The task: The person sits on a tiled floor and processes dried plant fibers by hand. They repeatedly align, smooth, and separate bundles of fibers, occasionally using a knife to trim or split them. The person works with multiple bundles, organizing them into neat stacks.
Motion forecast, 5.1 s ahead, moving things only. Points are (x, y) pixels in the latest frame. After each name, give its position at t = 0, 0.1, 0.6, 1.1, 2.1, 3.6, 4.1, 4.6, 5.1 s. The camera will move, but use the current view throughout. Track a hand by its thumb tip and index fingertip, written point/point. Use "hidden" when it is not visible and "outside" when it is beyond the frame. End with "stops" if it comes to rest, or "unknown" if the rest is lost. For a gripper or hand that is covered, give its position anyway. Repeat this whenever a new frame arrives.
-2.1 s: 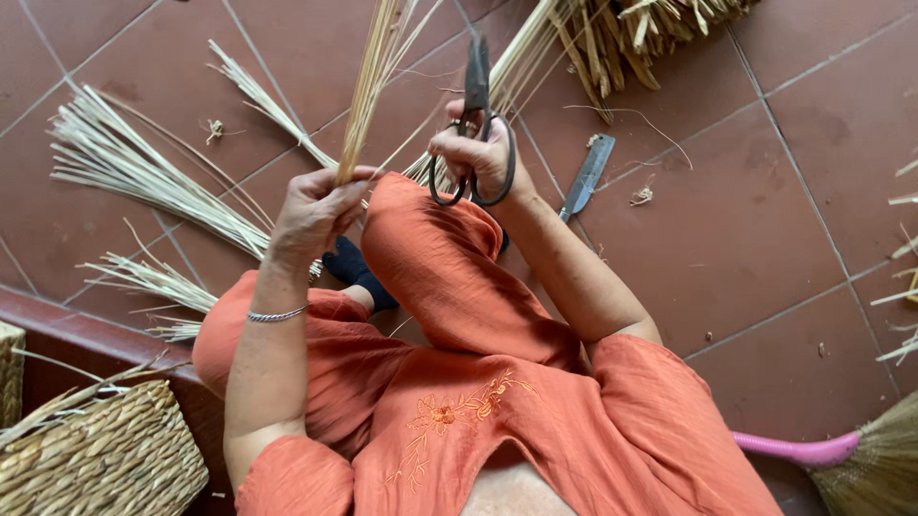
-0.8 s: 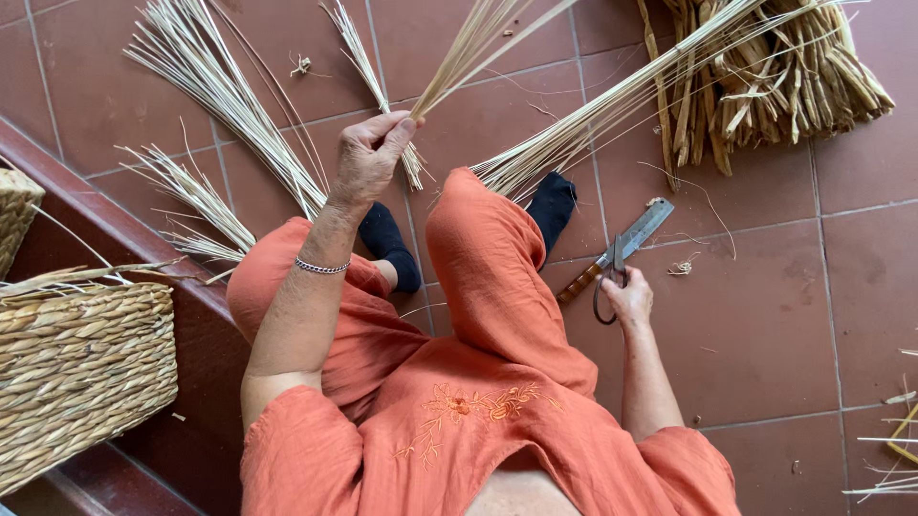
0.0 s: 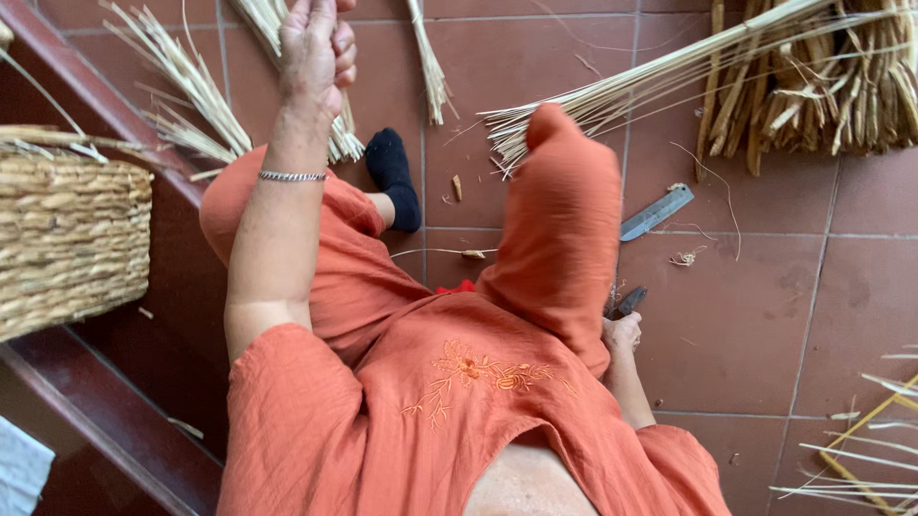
black metal scissors: (625, 305) (628, 304) hidden hidden (640, 285) hidden hidden hidden hidden
thin bundle of pale fibers: (423, 23) (416, 25) (366, 45) (406, 46) (466, 48) stops
long tied bundle of pale fibers: (674, 69) (674, 69) (674, 69) (674, 69) (674, 84) (551, 105) (558, 92) (567, 78) (653, 21)
left hand: outside/(349, 6) outside/(351, 14) (369, 27)/(379, 31) unknown
right hand: (597, 307)/(627, 300) (597, 301)/(625, 294) (725, 203)/(736, 194) (715, 147)/(712, 149) (710, 64)/(701, 66) unknown

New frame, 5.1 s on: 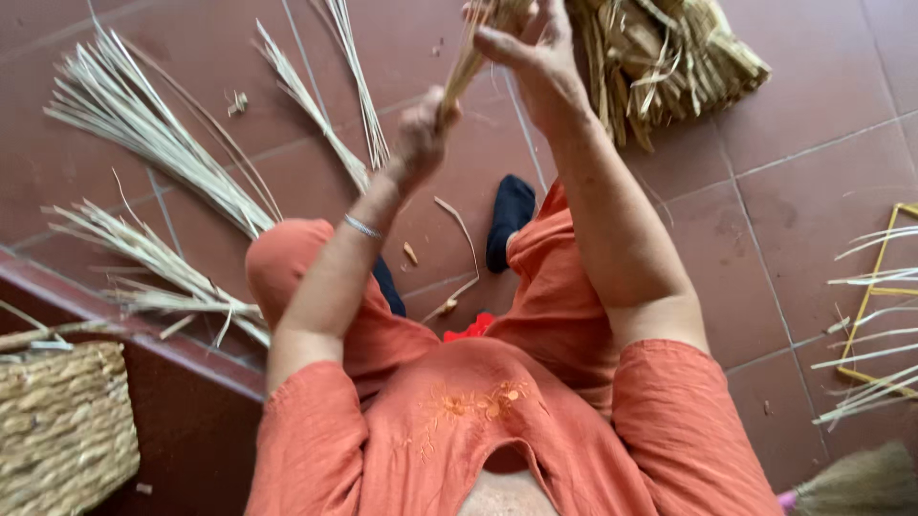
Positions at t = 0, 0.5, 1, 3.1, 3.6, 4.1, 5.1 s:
long tied bundle of pale fibers: (473, 57) (475, 57) (375, 13) (373, 125) (376, 126) (370, 124) (366, 108)
left hand: (452, 112)/(449, 109) (462, 144)/(444, 74) outside (266, 121)/(307, 79) (244, 130)/(291, 83) (242, 138)/(282, 82) (232, 128)/(263, 50)
right hand: (493, 35)/outside (466, 2)/(459, 32) (368, 33)/(382, 48) unknown

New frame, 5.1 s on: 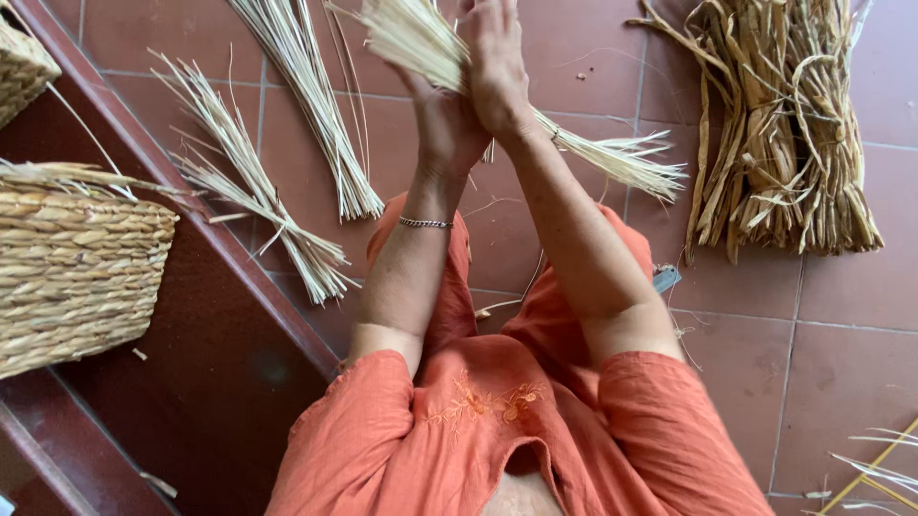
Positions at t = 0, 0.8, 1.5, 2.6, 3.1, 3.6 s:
long tied bundle of pale fibers: (516, 118) (529, 132) (483, 143) (513, 133) (440, 130) (515, 84)
left hand: (386, 82)/(451, 19) (439, 85)/(469, 42) (399, 120)/(396, 71) (419, 89)/(462, 67) (331, 69)/(347, 103) (397, 76)/(408, 45)
right hand: (458, 47)/(471, 3) (448, 66)/(457, 17) (393, 90)/(404, 50) (437, 98)/(449, 61) (512, 178)/(505, 108) (490, 116)/(515, 96)

